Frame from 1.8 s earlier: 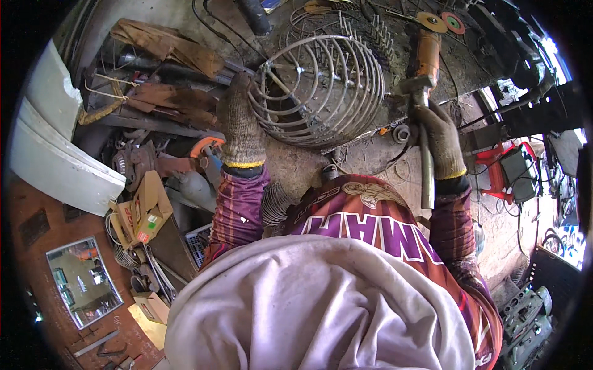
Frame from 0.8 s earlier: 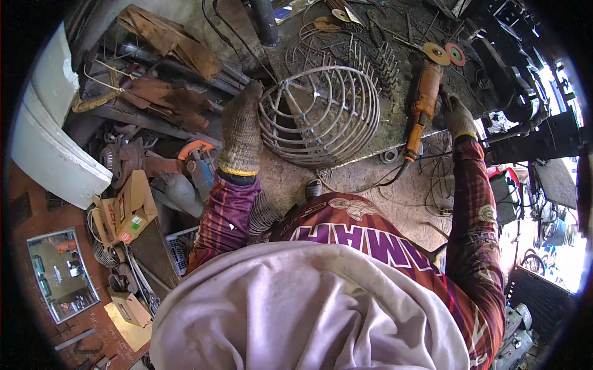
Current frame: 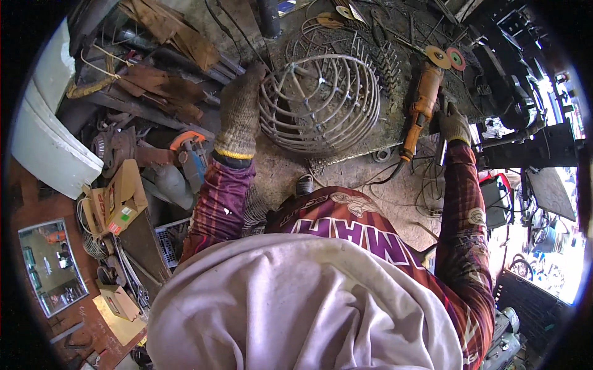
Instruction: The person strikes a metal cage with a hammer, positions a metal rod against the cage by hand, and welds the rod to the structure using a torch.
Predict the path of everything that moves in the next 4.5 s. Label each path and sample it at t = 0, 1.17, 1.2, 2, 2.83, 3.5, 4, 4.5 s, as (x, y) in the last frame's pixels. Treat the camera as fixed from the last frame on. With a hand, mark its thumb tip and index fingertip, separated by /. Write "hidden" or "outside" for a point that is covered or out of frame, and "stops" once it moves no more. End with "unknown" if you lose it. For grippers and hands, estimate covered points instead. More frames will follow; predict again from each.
domed metal wire cage: (320, 104) (343, 119) (343, 116) (366, 101) (337, 87) (346, 89) (335, 81) (342, 81)
left hand: (253, 72)/(259, 72) (249, 32)/(266, 40) (244, 50)/(259, 53) (272, 69)/(303, 69) (264, 55)/(282, 56) (289, 41)/(296, 43) (291, 42)/(311, 30) (317, 35)/(305, 22)
right hand: (440, 109)/(452, 103) (403, 120)/(383, 129) (403, 121)/(382, 129) (398, 113)/(376, 107) (363, 149)/(349, 143) (366, 168)/(355, 161) (373, 175)/(362, 166) (384, 185)/(371, 179)

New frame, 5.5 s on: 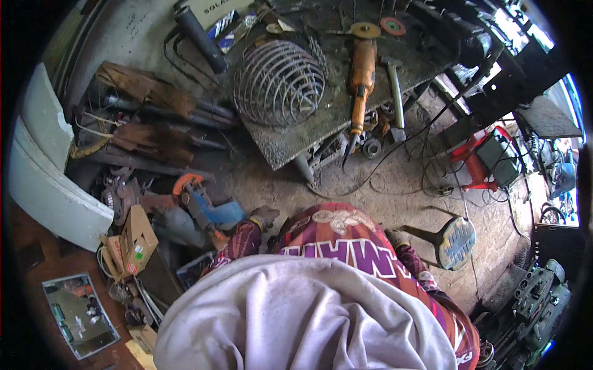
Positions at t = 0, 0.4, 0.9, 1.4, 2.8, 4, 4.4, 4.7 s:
domed metal wire cage: (279, 83) (279, 83) (279, 83) (281, 85) (278, 98) (293, 88) (295, 86) (298, 83)
left hand: (279, 215)/(274, 216) (268, 201)/(263, 202) (231, 166)/(226, 165) (246, 63)/(232, 68) (228, 69)/(235, 59) (277, 56)/(275, 59) (287, 54)/(282, 53) (287, 46)/(278, 38)
right hand: (383, 241)/(386, 234) (365, 209)/(364, 214) (384, 241)/(385, 238) (403, 191)/(402, 194) (406, 193)/(408, 195) (409, 194)/(410, 200) (409, 199)/(409, 200) (409, 192)/(409, 197)

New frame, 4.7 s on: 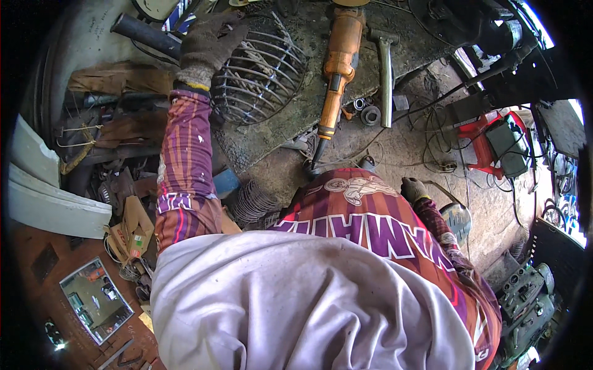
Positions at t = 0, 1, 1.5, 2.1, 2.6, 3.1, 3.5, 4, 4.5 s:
domed metal wire cage: (257, 74) (251, 74) (244, 54) (269, 48) (254, 51) stops
left hand: (240, 31)/(231, 22) (229, 112)/(229, 109) (175, 111)/(177, 97) (217, 120)/(215, 111) (216, 111)/(214, 102) (215, 59)/(218, 53) (219, 58)/(220, 52) (223, 58)/(222, 50) (219, 56)/(217, 47)
right hand: (400, 177)/(400, 182) (249, 38)/(267, 27) (278, 12)/outside (319, 27)/(309, 14) (325, 35)/(315, 16) (329, 119)/(332, 102) (340, 133)/(343, 118) (339, 134)/(340, 123) (339, 134)/(338, 124)

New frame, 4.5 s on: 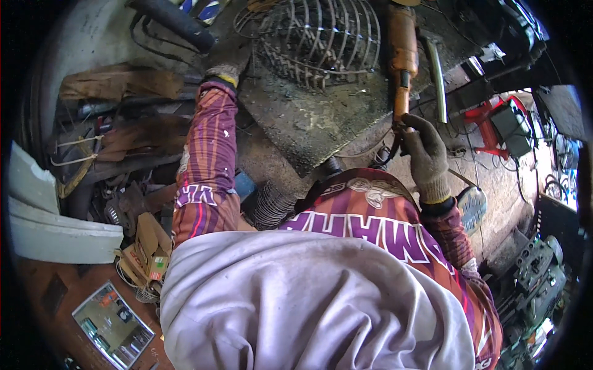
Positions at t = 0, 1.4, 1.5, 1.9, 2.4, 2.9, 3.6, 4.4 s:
short thin metal rod: hidden hidden hidden (229, 56) (348, 118) (412, 108) (457, 101) (463, 101)
left hand: (250, 46)/(244, 36) (242, 53)/(247, 47) (242, 53)/(249, 46) (216, 65)/(215, 56) (318, 138)/(321, 122) (406, 131)/(403, 109) (447, 118)/(436, 103) (478, 117)/(470, 100)
right hand: (408, 130)/(403, 119) (411, 127)/(407, 115) (412, 128)/(408, 116) (416, 133)/(410, 120) (373, 124)/(366, 109) (441, 90)/(419, 90) (475, 100)/(454, 88) (468, 99)/(455, 106)

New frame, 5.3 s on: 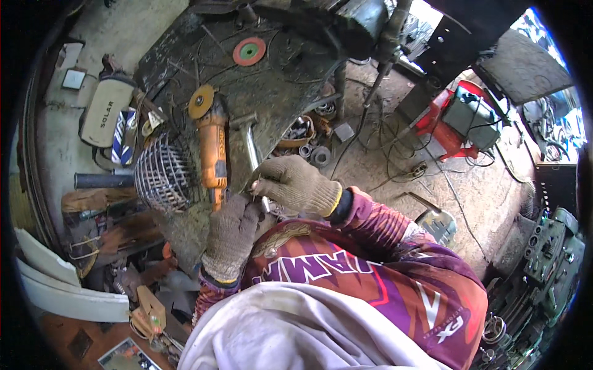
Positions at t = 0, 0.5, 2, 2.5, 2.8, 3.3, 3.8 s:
short thin metal rod: (254, 192) (210, 205) (177, 218) hidden hidden hidden (171, 123)
black welding electrode holder with electrode: (391, 44) (399, 36) (273, 245) (246, 228) (259, 230) (281, 228) (287, 233)
left hand: (257, 207)/(255, 201) (217, 216)/(222, 215) (178, 233)/(179, 226) (135, 152)/(137, 143) (168, 114)/(169, 107) (173, 113)/(176, 103) (169, 122)/(171, 114)
right hand: (255, 192)/(258, 181) (395, 65)/(400, 53) (292, 252)/(301, 237) (268, 236)/(278, 223) (278, 238)/(287, 228) (294, 239)/(301, 228) (300, 242)/(305, 231)

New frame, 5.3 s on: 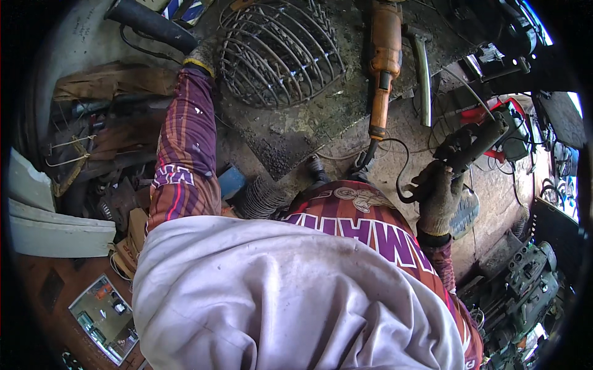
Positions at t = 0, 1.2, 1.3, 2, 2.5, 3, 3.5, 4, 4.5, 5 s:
domed metal wire cage: (280, 55) (287, 67) (289, 67) (268, 84) stops
short thin metal rod: hidden hidden hidden (290, 114) (305, 110) (304, 109) (304, 108) (310, 109) (308, 112) (365, 126)
black welding electrode holder with electrode: (474, 146) (462, 166) (457, 171) (423, 164) (399, 176) (390, 170) (381, 172) (366, 168) (376, 172) (436, 175)
left hand: (223, 37)/(220, 38) (240, 21)/(234, 15) (244, 17)/(239, 11) (282, 136)/(276, 129) (297, 132)/(292, 122) (295, 132)/(291, 122) (293, 133)/(292, 121) (304, 133)/(298, 124) (298, 132)/(292, 128) (355, 145)/(354, 143)
right hand: (447, 165)/(442, 157) (436, 188)/(431, 169) (426, 193)/(427, 172) (394, 198)/(400, 173) (361, 199)/(381, 178) (350, 192)/(371, 175) (340, 191)/(366, 178) (332, 188)/(360, 177) (338, 187)/(361, 170) (401, 181)/(416, 165)

